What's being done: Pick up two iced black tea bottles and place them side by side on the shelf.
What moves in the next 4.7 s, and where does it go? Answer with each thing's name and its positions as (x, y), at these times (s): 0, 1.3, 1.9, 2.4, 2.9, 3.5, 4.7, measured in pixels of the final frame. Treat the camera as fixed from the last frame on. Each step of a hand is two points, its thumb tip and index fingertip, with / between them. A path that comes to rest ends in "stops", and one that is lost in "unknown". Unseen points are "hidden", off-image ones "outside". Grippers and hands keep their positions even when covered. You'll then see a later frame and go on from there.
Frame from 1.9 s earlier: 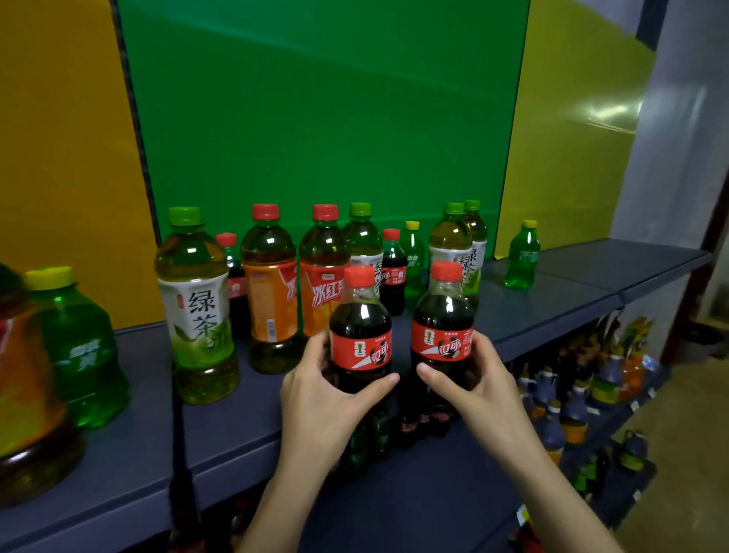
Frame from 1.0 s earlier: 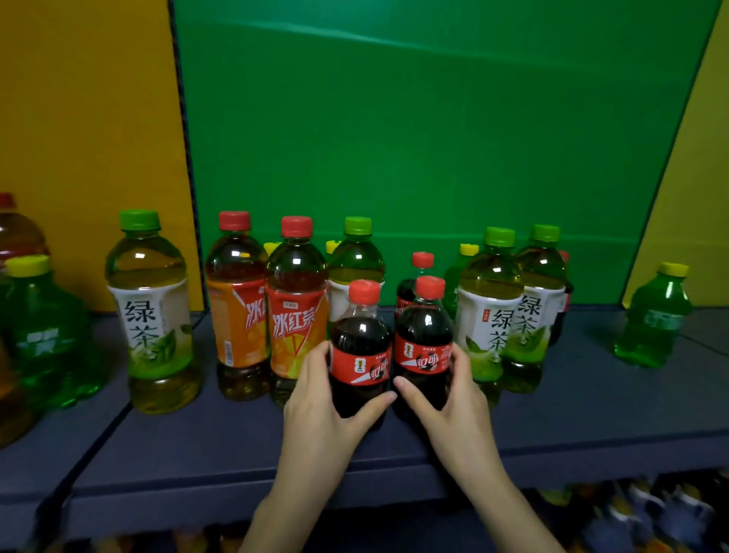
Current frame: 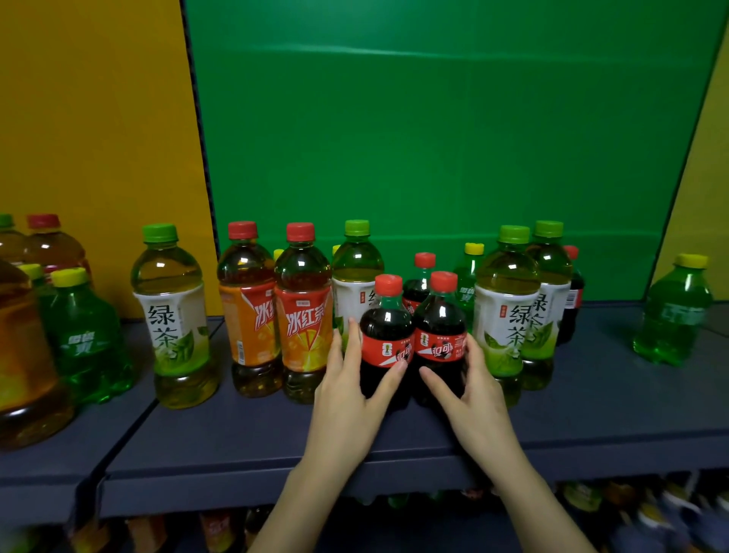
green tea bottle with green cap: (357, 291) (358, 299) (347, 287) (339, 244) (208, 304) outside outside
green tea bottle with green cap: (506, 315) (507, 319) (518, 319) (527, 279) (425, 290) (61, 392) outside
left hand: (404, 360)/(353, 303) (369, 330)/(355, 307) (370, 312)/(335, 290) (358, 270)/(318, 241) (245, 349)/(207, 309) outside outside
right hand: (419, 370)/(447, 322) (472, 342)/(526, 307) (480, 344)/(536, 305) (489, 310)/(547, 259) (393, 341)/(427, 274) outside/(15, 377) outside

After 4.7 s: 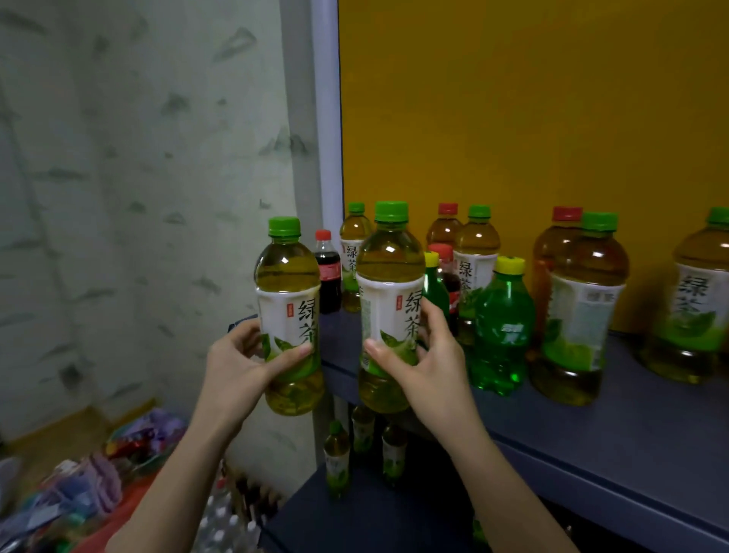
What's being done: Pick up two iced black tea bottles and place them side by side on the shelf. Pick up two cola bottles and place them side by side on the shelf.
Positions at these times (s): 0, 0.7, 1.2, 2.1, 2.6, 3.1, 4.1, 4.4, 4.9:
green tea bottle with green cap: (288, 317) (316, 277) (327, 273) stops
green tea bottle with green cap: (390, 308) (359, 284) (368, 282) stops
green Sprite bottle with yellow cap: (434, 291) (434, 291) (434, 291) (422, 311) (427, 317) (595, 368) hidden hidden hidden
green Sprite bottle with yellow cap: (502, 327) (502, 327) (502, 327) (501, 327) (500, 332) outside hidden hidden hidden
left hand: (311, 352)/(290, 321) (319, 300)/(315, 273) (331, 298)/(328, 270) (441, 342)/(403, 279) (447, 345)/(426, 307) (622, 434)/(614, 362) unknown
right hand: (364, 342)/(406, 286) (332, 299)/(378, 274) (341, 298)/(385, 268) (467, 345)/(529, 301) (459, 336)/(510, 315) (687, 470)/outside unknown

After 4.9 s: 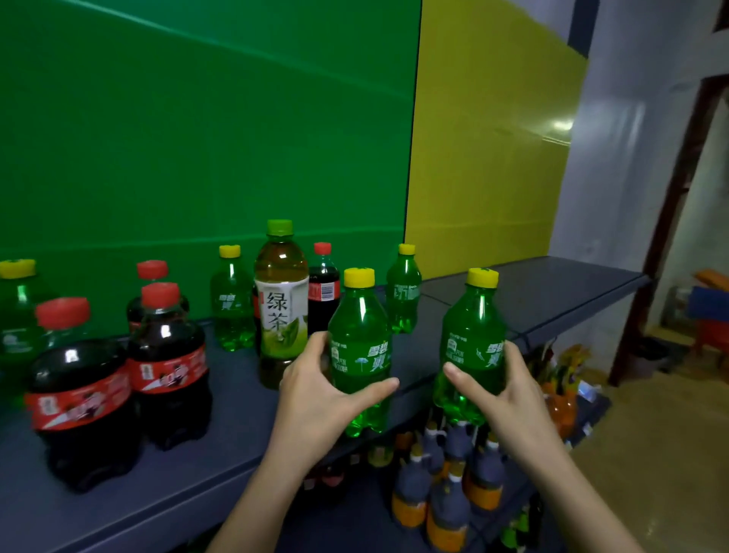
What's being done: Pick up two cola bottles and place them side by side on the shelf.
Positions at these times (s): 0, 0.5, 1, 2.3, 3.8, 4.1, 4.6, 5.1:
green Sprite bottle with yellow cap: (359, 352) (386, 303) (377, 306) (373, 308) hidden hidden hidden hidden
green Sprite bottle with yellow cap: (472, 348) (454, 293) (433, 296) hidden hidden hidden hidden hidden
green tea bottle with green cap: (281, 304) (281, 304) (281, 304) (283, 305) (36, 376) hidden hidden hidden
left hand: (402, 388)/(357, 345) (424, 317)/(378, 300) (405, 323)/(370, 302) (20, 469)/outside unknown
right hand: (449, 370)/(467, 338) (439, 314)/(442, 289) (422, 316)/(427, 290) (265, 348)/(299, 297) outside/(37, 384) unknown

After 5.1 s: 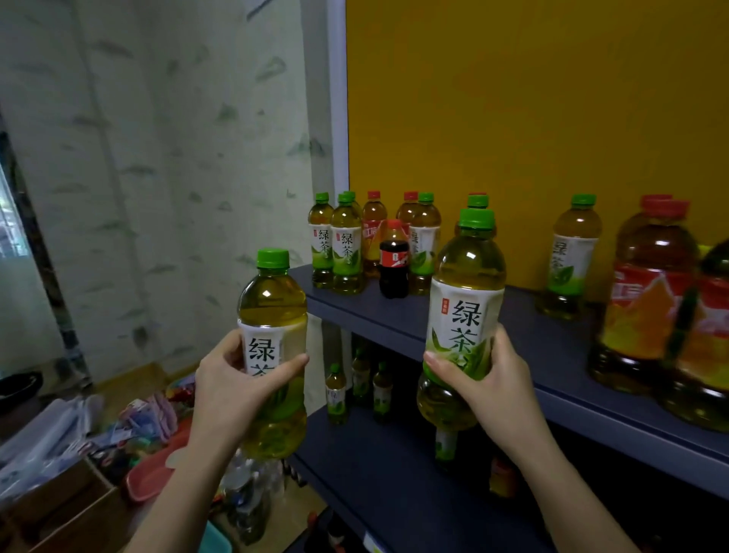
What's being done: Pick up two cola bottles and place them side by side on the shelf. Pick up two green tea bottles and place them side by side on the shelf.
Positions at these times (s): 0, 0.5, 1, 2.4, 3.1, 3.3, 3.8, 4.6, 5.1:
green tea bottle with green cap: (272, 355) (253, 272) (267, 254) (303, 246) (303, 246) (303, 246) hidden hidden hidden
green tea bottle with green cap: (462, 320) (362, 262) (320, 248) (414, 258) stops
small cola bottle with red cap: hidden hidden (283, 231) (327, 242) (295, 241) (277, 240) (237, 225) (422, 348) outside
small cola bottle with red cap: (394, 259) (394, 259) (394, 259) (394, 259) (387, 266) (367, 270) (325, 267) outside hidden
left hand: (320, 371)/(286, 340) (275, 278)/(264, 265) (274, 258)/(274, 245) (312, 241)/(319, 244) (300, 255)/(303, 241) (283, 253)/(283, 237) (228, 244)/(255, 225) (406, 404)/(460, 355) outside
right hand: (423, 365)/(452, 326) (338, 291)/(361, 268) (299, 272)/(324, 253) (368, 259)/(384, 232) (371, 269)/(404, 250) (353, 271)/(385, 250) (306, 271)/(348, 251) outside unknown

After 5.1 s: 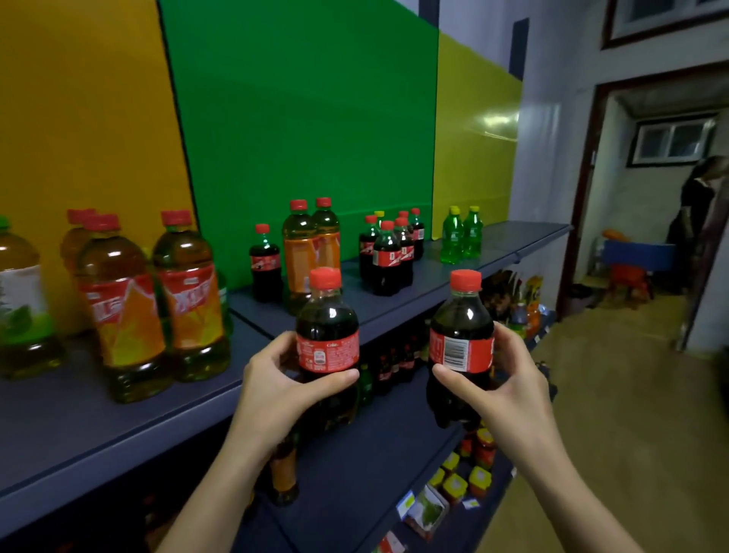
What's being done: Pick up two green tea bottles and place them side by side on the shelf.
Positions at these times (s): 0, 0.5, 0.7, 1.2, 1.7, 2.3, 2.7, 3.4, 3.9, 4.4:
small cola bottle with red cap: (327, 345) (403, 267) (406, 263) (411, 256) (388, 258) stops
small cola bottle with red cap: (461, 349) (464, 273) (457, 261) (432, 248) (417, 248) (418, 247) (418, 247) (418, 247) hidden hidden
iced black tea bottle with red cap: (301, 254) (301, 254) (301, 254) (301, 254) (301, 254) (301, 254) (301, 254) (309, 262) (265, 282) (14, 361)
iced black tea bottle with red cap: (327, 242) (327, 242) (327, 242) (327, 242) (327, 242) (327, 242) (327, 242) (340, 254) (334, 259) (194, 299)
left hand: (357, 382)/(335, 339) (429, 285)/(402, 266) (430, 276)/(401, 261) (433, 262)/(402, 255) (406, 266)/(380, 256) (348, 266)/(343, 275) (318, 269)/(273, 250) (332, 279)/(303, 261) (301, 301)/(258, 282) (96, 380)/(9, 348)
right hand: (438, 371)/(479, 316) (450, 286)/(472, 256) (446, 273)/(461, 246) (425, 258)/(431, 236) (413, 260)/(414, 238) (410, 255)/(412, 246) (335, 258)/(340, 231) (330, 278)/(333, 257) (334, 284)/(324, 265) (171, 343)/(183, 293)

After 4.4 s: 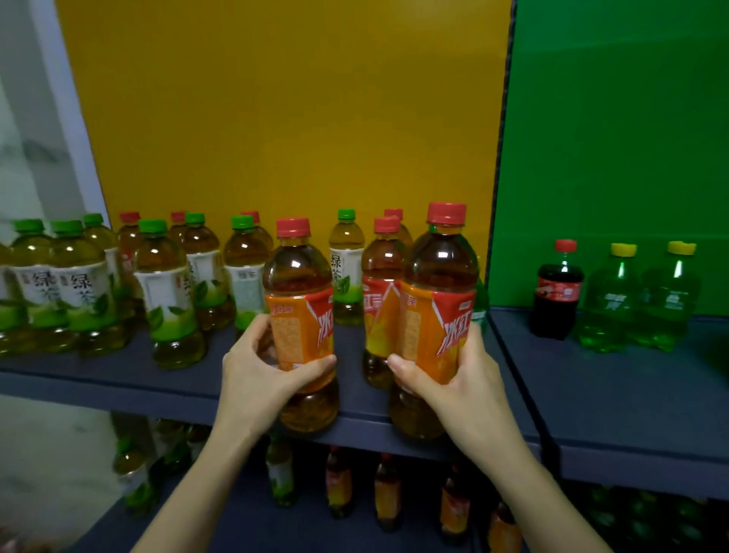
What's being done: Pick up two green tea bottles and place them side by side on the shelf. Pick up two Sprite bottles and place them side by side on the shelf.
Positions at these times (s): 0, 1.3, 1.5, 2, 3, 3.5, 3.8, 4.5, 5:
iced black tea bottle with red cap: (301, 326) (280, 294) stops
iced black tea bottle with red cap: (434, 322) (333, 298) stops
green Sprite bottle with yellow cap: hidden hidden hidden hidden (529, 296) (539, 304) (539, 308) (549, 317) (564, 329)
green Sprite bottle with yellow cap: (419, 295) (419, 295) (419, 295) (419, 295) (419, 295) (419, 295) (422, 301) (420, 307) (435, 329)
iced black tea bottle with red cap: (443, 307) (443, 307) (443, 307) (443, 307) (479, 298) (500, 285) stops
left hand: (339, 363)/(304, 314) (290, 324)/(274, 295) (273, 331)/(262, 310) (426, 379)/(427, 386) (489, 340)/(443, 307) (450, 323)/(426, 300) (443, 321)/(406, 283) (442, 314)/(404, 291) (470, 345)/(419, 309)
right hand: (388, 365)/(431, 309) (302, 315)/(354, 286) (314, 323)/(351, 283) (476, 329)/(471, 315) (512, 306)/(527, 270) (523, 317)/(539, 279) (523, 322)/(538, 281) (533, 333)/(550, 288) (550, 349)/(560, 299)

